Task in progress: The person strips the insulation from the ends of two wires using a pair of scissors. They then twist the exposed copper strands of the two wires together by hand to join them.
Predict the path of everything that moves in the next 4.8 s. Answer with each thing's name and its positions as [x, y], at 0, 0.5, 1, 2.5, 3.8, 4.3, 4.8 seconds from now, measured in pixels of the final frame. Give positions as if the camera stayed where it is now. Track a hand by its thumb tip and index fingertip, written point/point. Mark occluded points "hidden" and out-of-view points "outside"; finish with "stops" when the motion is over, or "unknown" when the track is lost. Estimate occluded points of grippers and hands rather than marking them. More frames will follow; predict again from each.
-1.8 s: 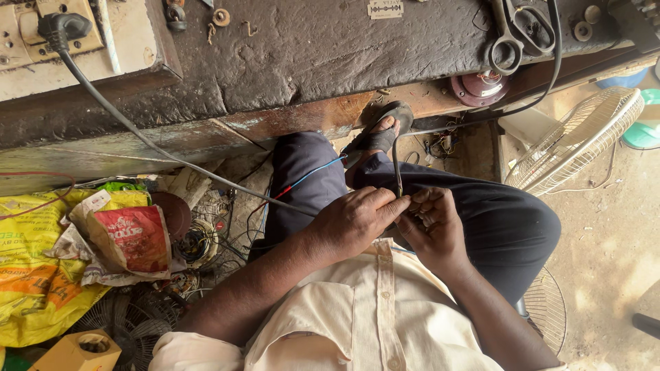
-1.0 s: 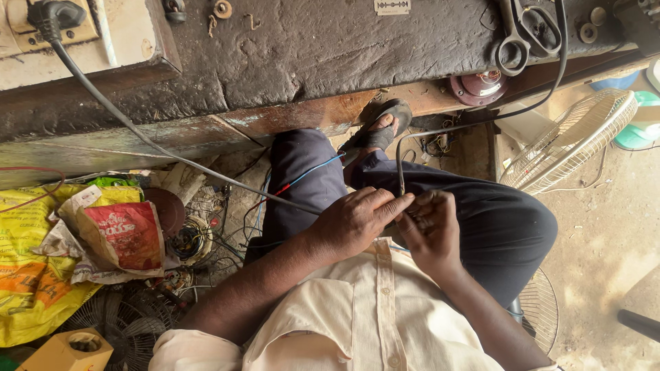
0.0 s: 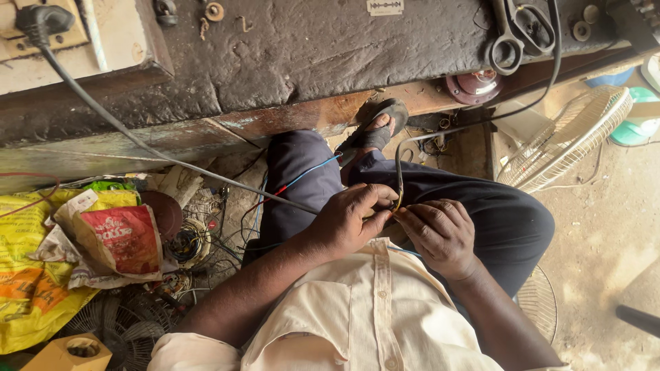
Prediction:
dark grey cable with yellow and red wire ends: [400, 177] [401, 178] [402, 178] [426, 179] [412, 186] [408, 181] [413, 175]
left hand: [388, 214]/[391, 197] [392, 211]/[394, 194] [394, 211]/[394, 195] [414, 214]/[415, 197] [398, 212]/[397, 197] [395, 211]/[395, 196] [405, 206]/[400, 188]
right hand: [402, 223]/[399, 209] [404, 212]/[402, 210] [410, 215]/[422, 204] [425, 209]/[429, 205] [411, 220]/[416, 213] [420, 207]/[419, 200] [416, 203]/[421, 196]

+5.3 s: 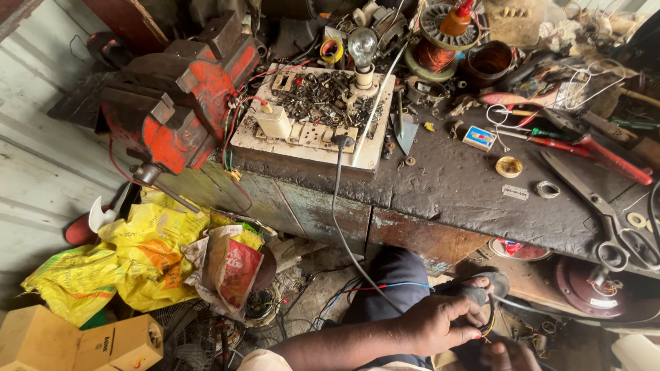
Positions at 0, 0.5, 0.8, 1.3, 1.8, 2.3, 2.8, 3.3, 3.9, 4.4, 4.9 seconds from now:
dark grey cable with yellow and red wire ends: [492, 312] [492, 325] [503, 339] outside outside outside outside outside outside outside outside
thin blue wire: [407, 283] [407, 283] [407, 283] outside outside outside outside outside outside outside outside
left hand: [476, 338]/[475, 322] [475, 354]/[474, 338] outside/[479, 359] outside outside outside outside outside outside outside outside
right hand: [494, 338]/[499, 331] [487, 345]/[494, 342] [508, 350]/[504, 344] outside outside outside outside outside outside outside outside

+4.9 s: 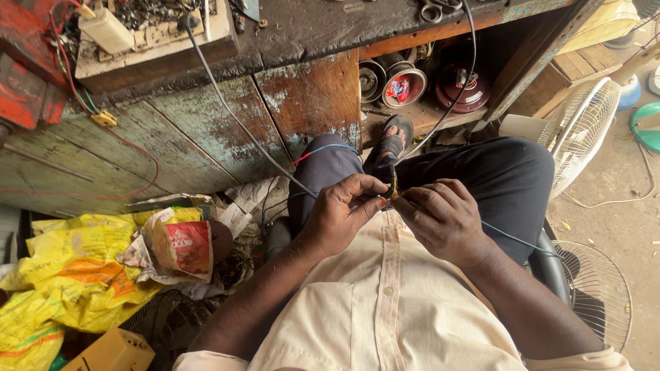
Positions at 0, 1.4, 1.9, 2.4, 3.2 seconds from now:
dark grey cable with yellow and red wire ends: [393, 179] [414, 171] [406, 178] [430, 178] [419, 187]
thin blue wire: [376, 198] [410, 204] [376, 211] stops
left hand: [382, 202]/[383, 189] [371, 222]/[377, 191] [372, 222]/[367, 203] [366, 220]/[366, 202] [365, 224]/[364, 206]
right hand: [402, 210]/[393, 197] [394, 215]/[386, 199] [385, 223]/[376, 213] [380, 220]/[378, 211] [375, 220]/[375, 211]

